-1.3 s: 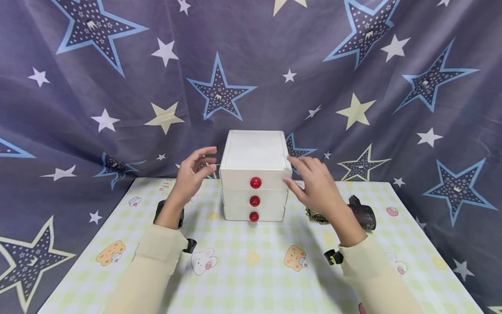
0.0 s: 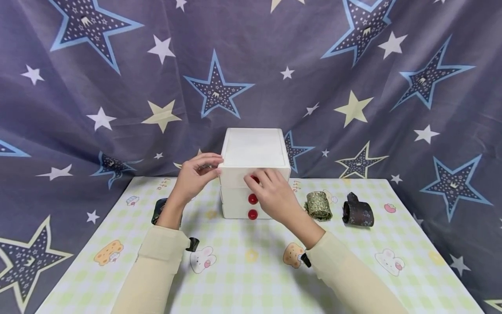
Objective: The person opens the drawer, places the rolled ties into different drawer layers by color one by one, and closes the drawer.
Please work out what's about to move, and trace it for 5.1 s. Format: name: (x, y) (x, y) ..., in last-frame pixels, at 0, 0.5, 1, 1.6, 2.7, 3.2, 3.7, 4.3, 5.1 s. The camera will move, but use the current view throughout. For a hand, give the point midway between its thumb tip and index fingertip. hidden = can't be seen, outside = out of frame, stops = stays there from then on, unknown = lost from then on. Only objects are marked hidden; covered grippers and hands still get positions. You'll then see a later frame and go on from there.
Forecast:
white drawer with red knob: (254, 177) (254, 177) (255, 177) (254, 177) (254, 177) (254, 179) (254, 182) (254, 187) (254, 195)
right hand: (245, 180) (243, 183) (243, 182) (242, 183) (241, 184) (242, 189) (242, 193) (243, 201) (241, 214)

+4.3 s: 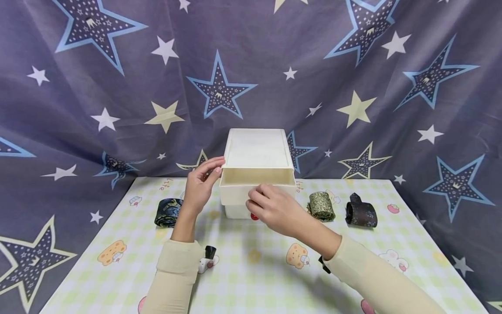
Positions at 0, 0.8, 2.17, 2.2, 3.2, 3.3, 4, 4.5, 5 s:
white drawer with red knob: (257, 188) (257, 195) (258, 200) stops
right hand: (246, 202) (244, 214) (244, 229) (244, 229) (281, 195) (286, 190) (307, 174) (308, 185) (306, 193)

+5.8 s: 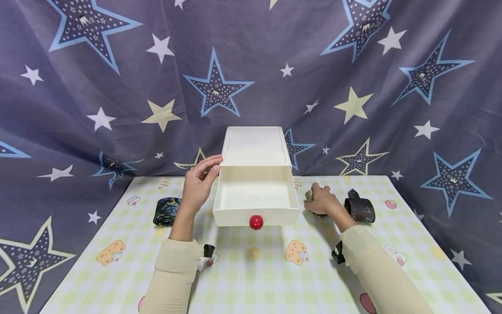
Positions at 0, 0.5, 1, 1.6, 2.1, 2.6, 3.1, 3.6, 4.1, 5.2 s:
rolled green patterned tie: (315, 200) (316, 181) (321, 152) (310, 131) (280, 145) (262, 177) (261, 191) (259, 194) (260, 194) (263, 191)
right hand: (302, 195) (303, 179) (312, 154) (298, 131) (266, 143) (250, 177) (249, 191) (246, 194) (247, 194) (253, 187)

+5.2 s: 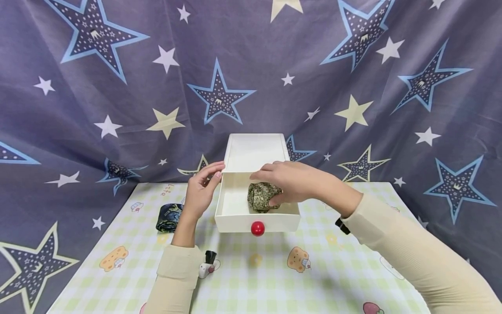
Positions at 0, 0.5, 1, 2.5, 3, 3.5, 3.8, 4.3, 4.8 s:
right hand: (255, 192) (257, 186) (258, 187) (243, 243) (245, 235) (246, 234) (246, 231) (247, 225) (247, 217)

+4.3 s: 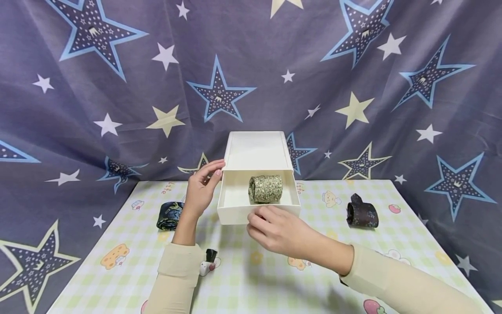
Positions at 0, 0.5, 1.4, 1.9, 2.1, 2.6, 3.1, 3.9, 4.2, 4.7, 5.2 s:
white drawer with red knob: (258, 198) (258, 195) (258, 191) (258, 189) (258, 188) (258, 185) (258, 184) (258, 181) stops
right hand: (247, 223) (247, 215) (245, 208) (246, 205) (247, 201) (246, 197) (246, 195) (246, 190) stops

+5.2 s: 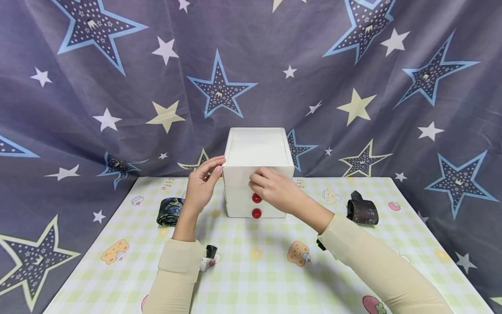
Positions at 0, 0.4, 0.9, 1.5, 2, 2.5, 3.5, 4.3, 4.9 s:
right hand: (248, 183) (248, 183) (249, 183) (248, 183) (249, 183) (244, 189) (244, 206) (246, 201) (247, 200)

